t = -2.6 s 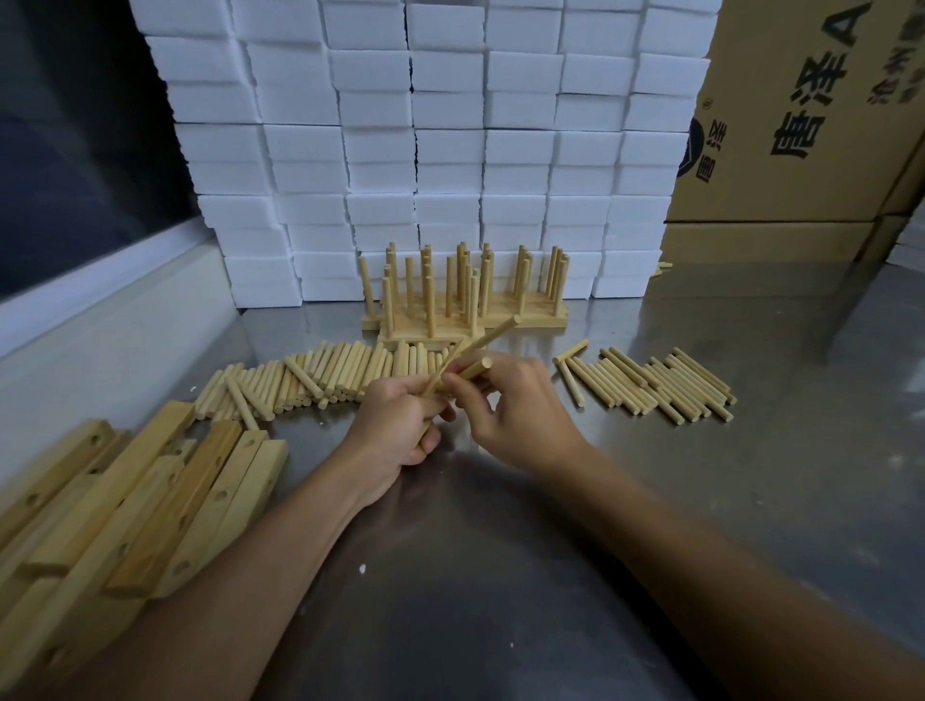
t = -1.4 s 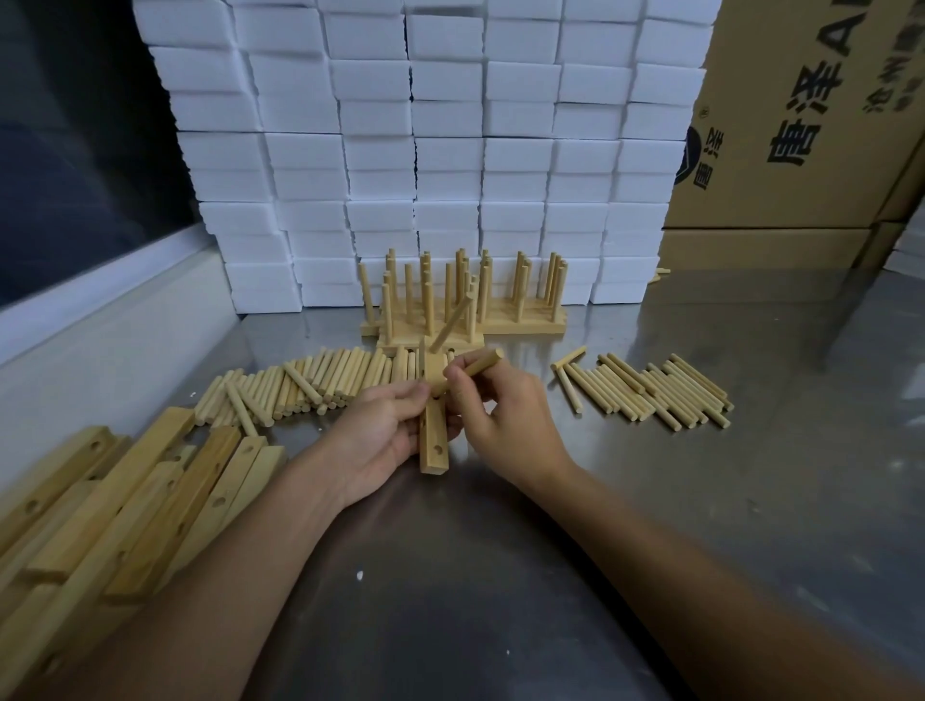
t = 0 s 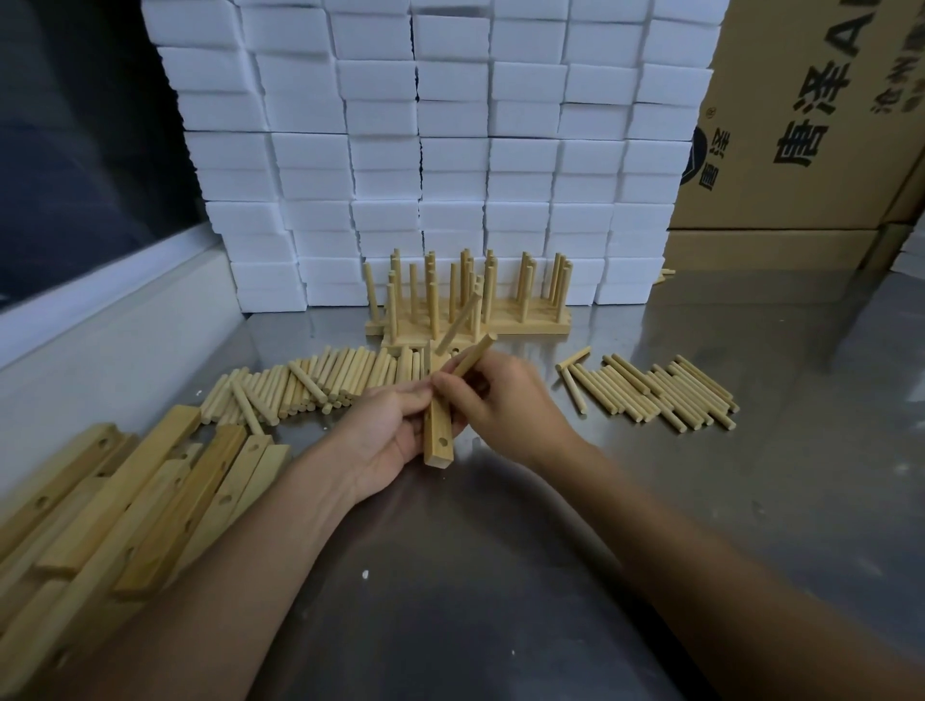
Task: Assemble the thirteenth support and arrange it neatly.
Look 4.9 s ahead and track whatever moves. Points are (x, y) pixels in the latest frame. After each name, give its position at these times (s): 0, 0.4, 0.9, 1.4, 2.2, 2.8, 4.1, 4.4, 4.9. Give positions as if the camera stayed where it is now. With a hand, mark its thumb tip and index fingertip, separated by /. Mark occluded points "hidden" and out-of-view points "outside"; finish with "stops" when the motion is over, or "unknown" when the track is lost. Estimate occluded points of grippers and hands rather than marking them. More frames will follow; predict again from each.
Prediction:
drilled wooden support bar: (438, 409) (441, 415) (440, 417) (438, 408) (427, 405) (401, 406) (392, 406) stops
round wooden dowel: (468, 358) (465, 353) (466, 350) (448, 340) (422, 341) (387, 348) (394, 343) stops
pale round wooden dowel: (572, 390) (572, 390) (572, 390) (572, 390) (526, 385) (490, 380) (473, 369) (458, 350) (476, 332)
left hand: (431, 393)/(462, 372) (433, 397)/(464, 377) (433, 396)/(464, 375) (430, 388)/(462, 375) (420, 378)/(446, 382) (405, 378)/(432, 376) (395, 372)/(417, 380) stops
right hand: (439, 372)/(439, 380) (440, 371)/(443, 380) (441, 371)/(441, 380) (430, 373)/(441, 367) (563, 381)/(572, 389) (484, 371)/(482, 353) (450, 375)/(466, 331) (463, 364)/(460, 346) (493, 333)/(499, 329)

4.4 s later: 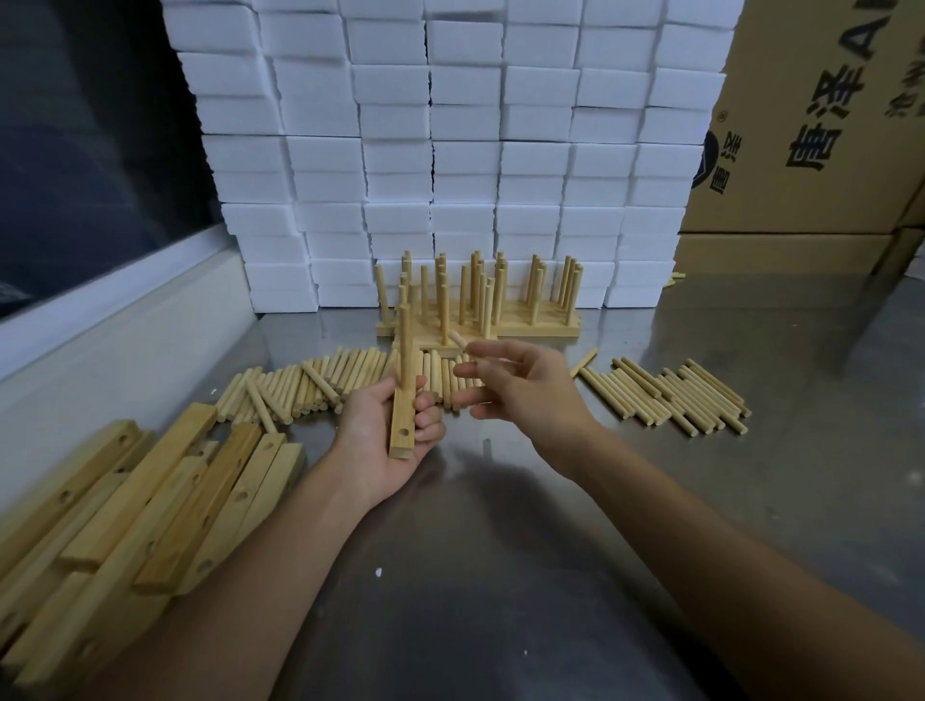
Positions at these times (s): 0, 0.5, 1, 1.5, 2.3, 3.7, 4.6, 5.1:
round wooden dowel: (406, 344) (406, 344) (406, 344) (405, 344) (411, 346) (427, 349) (428, 354) (423, 348)
pale round wooden dowel: (471, 351) (489, 334) (494, 330) (462, 369) (419, 395) stops
left hand: (404, 371)/(430, 382) (407, 373)/(429, 381) (407, 372)/(429, 382) (405, 373)/(428, 381) (408, 383)/(432, 383) (418, 392)/(437, 385) (411, 381)/(443, 388) (407, 378)/(452, 387)
right hand: (475, 365)/(472, 348) (505, 335)/(511, 331) (502, 331)/(502, 334) (490, 324)/(494, 341) (419, 377)/(421, 361) (415, 409)/(420, 410) (418, 410)/(413, 412) (410, 410)/(403, 410)

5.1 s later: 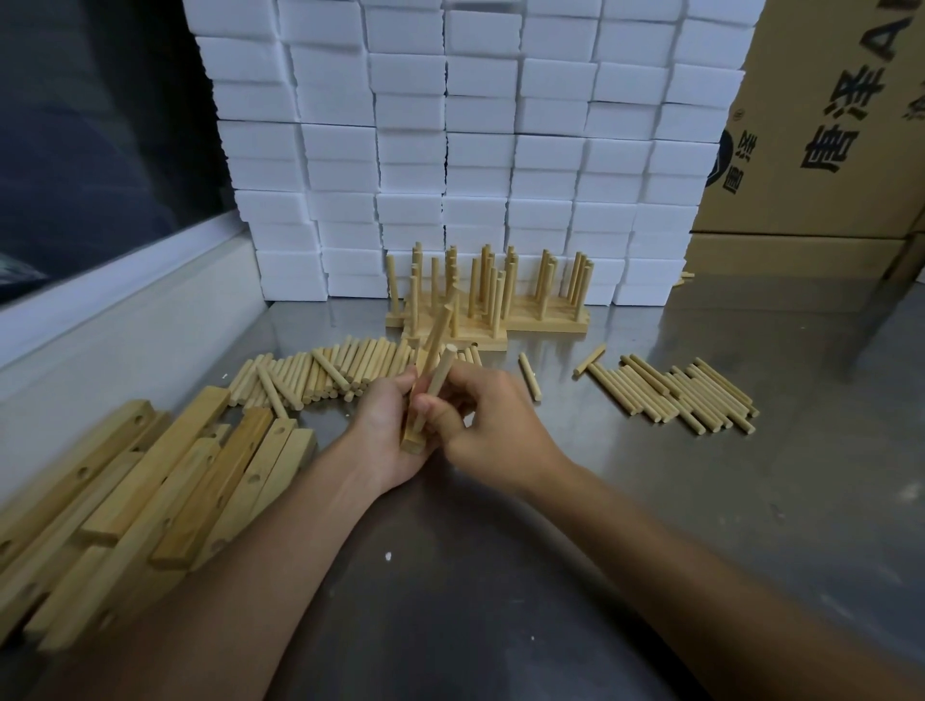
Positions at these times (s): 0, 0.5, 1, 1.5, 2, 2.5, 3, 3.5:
drilled wooden support bar: (416, 400) (420, 392) (412, 372) (443, 364) (549, 340) (565, 336) (555, 334) (549, 332)
round wooden dowel: (435, 338) (428, 331) (428, 319) (451, 309) (558, 293) stops
pale round wooden dowel: (434, 387) (440, 368) (477, 338) (507, 315) (613, 298) (610, 294) (601, 298) (598, 300)
left hand: (418, 368)/(463, 378) (407, 360)/(448, 376) (395, 351)/(434, 361) (436, 358)/(449, 354) (420, 367)/(427, 358) (413, 373)/(423, 376) stops
right hand: (422, 399)/(414, 399) (408, 402)/(444, 394) (444, 385)/(460, 396) (500, 359)/(500, 365) (606, 338)/(605, 338) (618, 325)/(614, 331) (600, 330)/(601, 338) (595, 331)/(605, 349)

